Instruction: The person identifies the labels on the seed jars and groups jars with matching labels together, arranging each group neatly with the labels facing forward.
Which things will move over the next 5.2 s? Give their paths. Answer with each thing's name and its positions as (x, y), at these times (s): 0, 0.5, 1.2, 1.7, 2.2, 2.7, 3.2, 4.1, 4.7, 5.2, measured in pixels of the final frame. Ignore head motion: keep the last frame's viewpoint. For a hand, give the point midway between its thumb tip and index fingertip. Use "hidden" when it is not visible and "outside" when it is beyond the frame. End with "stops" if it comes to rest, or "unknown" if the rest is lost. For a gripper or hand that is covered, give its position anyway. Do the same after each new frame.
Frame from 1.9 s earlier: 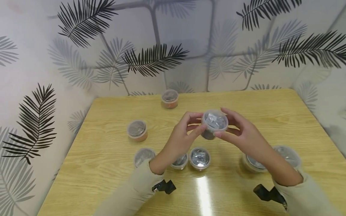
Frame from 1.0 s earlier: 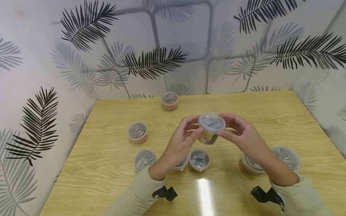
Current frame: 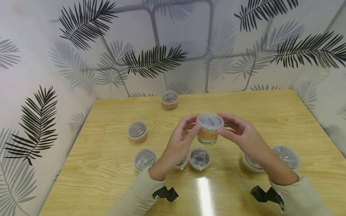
small seed jar with yellow label: (209, 127) (211, 130) (213, 130) (218, 135) (221, 141) (222, 146) (223, 147) (223, 154) (223, 155) (219, 155)
left hand: (198, 120) (203, 123) (203, 125) (210, 130) (214, 136) (217, 139) (219, 141) (223, 148) (221, 148) (197, 142)
right hand: (216, 121) (213, 124) (217, 126) (219, 130) (219, 137) (220, 142) (220, 143) (218, 150) (218, 151) (211, 141)

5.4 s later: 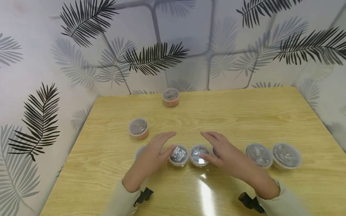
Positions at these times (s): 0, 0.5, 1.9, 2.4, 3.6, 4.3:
left hand: (177, 137) (141, 143) (139, 148) (138, 143) (131, 131) (138, 127)
right hand: (199, 141) (159, 157) (150, 148) (151, 145) (147, 134) (145, 126)

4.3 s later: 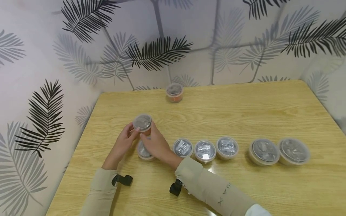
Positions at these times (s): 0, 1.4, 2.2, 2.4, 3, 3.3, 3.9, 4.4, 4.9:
small seed jar with red label: (143, 125) (143, 122) (146, 125) (145, 125) (147, 127) (148, 128) (146, 127) (148, 130) (144, 126)
right hand: (149, 123) (153, 122) (153, 123) (154, 122) (155, 123) (154, 124) (156, 122) (152, 126) (155, 123)

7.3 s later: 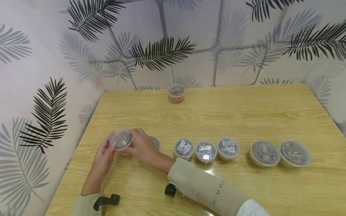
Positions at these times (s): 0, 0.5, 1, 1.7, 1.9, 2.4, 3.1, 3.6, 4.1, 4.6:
small seed jar with red label: (121, 140) (123, 142) (125, 145) stops
small seed jar with red label: (177, 93) (177, 93) (177, 93) (177, 93) (177, 93) (177, 93) (177, 92) (177, 92) (177, 90) (169, 86)
left hand: (120, 136) (123, 137) (126, 138) (125, 127) (132, 117) (158, 94) (169, 89) (171, 89) (171, 88) (163, 85)
right hand: (130, 136) (132, 139) (134, 142) (150, 134) (168, 120) (184, 102) (176, 99) (176, 95) (177, 91) (173, 84)

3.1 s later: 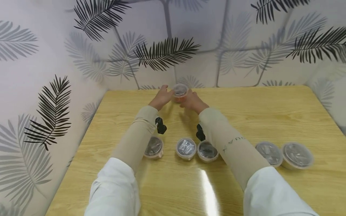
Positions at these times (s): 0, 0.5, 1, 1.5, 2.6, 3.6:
small seed jar with red label: (180, 92) (180, 92) (180, 90) (172, 86) (124, 111) (105, 134)
left hand: (172, 89) (174, 89) (174, 88) (166, 85) (122, 109) (104, 129)
right hand: (179, 99) (178, 95) (180, 91) (176, 84) (133, 108) (115, 129)

